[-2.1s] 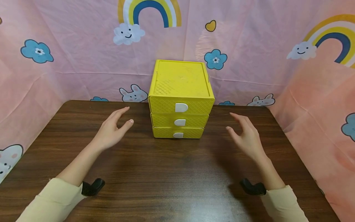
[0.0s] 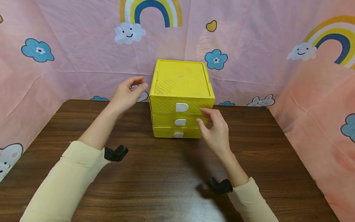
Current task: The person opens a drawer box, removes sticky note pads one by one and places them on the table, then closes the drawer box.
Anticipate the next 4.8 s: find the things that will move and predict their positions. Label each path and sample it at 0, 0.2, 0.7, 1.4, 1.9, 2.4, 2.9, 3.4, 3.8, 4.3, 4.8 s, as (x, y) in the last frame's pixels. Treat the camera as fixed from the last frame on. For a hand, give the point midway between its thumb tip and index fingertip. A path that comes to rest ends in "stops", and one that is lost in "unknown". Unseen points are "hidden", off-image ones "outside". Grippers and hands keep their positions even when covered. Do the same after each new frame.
left hand: (141, 80) (142, 81) (145, 80) (149, 80) stops
right hand: (193, 115) (191, 114) (185, 112) (181, 109) (180, 108) (179, 106) (178, 106) (179, 106) (179, 107) (179, 108) (180, 111)

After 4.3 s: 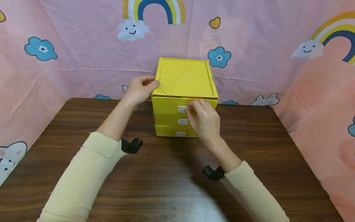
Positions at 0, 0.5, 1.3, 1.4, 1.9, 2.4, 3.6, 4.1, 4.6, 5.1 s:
yellow plastic drawer with white handle: (184, 106) (185, 107) (184, 109) (184, 110) (184, 111) (185, 113) (184, 117) (184, 120) (184, 122) (184, 123)
right hand: (182, 107) (182, 110) (182, 114) (182, 114) (182, 117) (183, 121) (182, 129) (182, 133) (182, 138) (182, 140)

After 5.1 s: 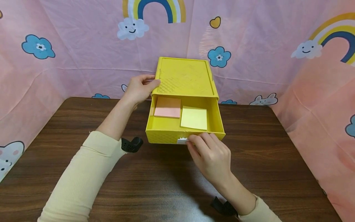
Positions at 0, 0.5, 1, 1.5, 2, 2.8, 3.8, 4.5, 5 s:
yellow plastic drawer with white handle: (185, 123) (184, 125) (184, 127) (184, 128) (184, 130) stops
right hand: (183, 140) (182, 144) (183, 149) (182, 153) (182, 158) (182, 163) (182, 166) (183, 168) (186, 166)

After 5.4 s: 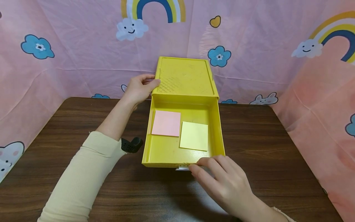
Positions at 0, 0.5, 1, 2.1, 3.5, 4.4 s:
right hand: (187, 167) (187, 162) (186, 159) (179, 139) (162, 122) (162, 124)

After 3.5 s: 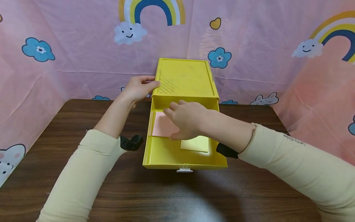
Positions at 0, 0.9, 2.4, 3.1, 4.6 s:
pink sticky note pad: (166, 125) (166, 125) (168, 125) (170, 123) (205, 118)
right hand: (162, 125) (162, 126) (165, 124) (167, 122) (200, 120)

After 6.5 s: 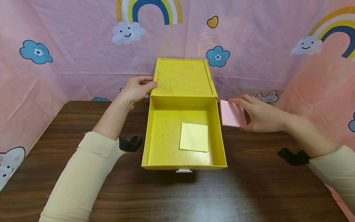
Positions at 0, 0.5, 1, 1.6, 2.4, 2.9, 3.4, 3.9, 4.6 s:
pink sticky note pad: (234, 114) (228, 121) (227, 127) (225, 134) (224, 140) (224, 142) hidden hidden hidden
right hand: (229, 115) (223, 121) (220, 125) (215, 134) (211, 138) (210, 141) (208, 143) (210, 145) (210, 145)

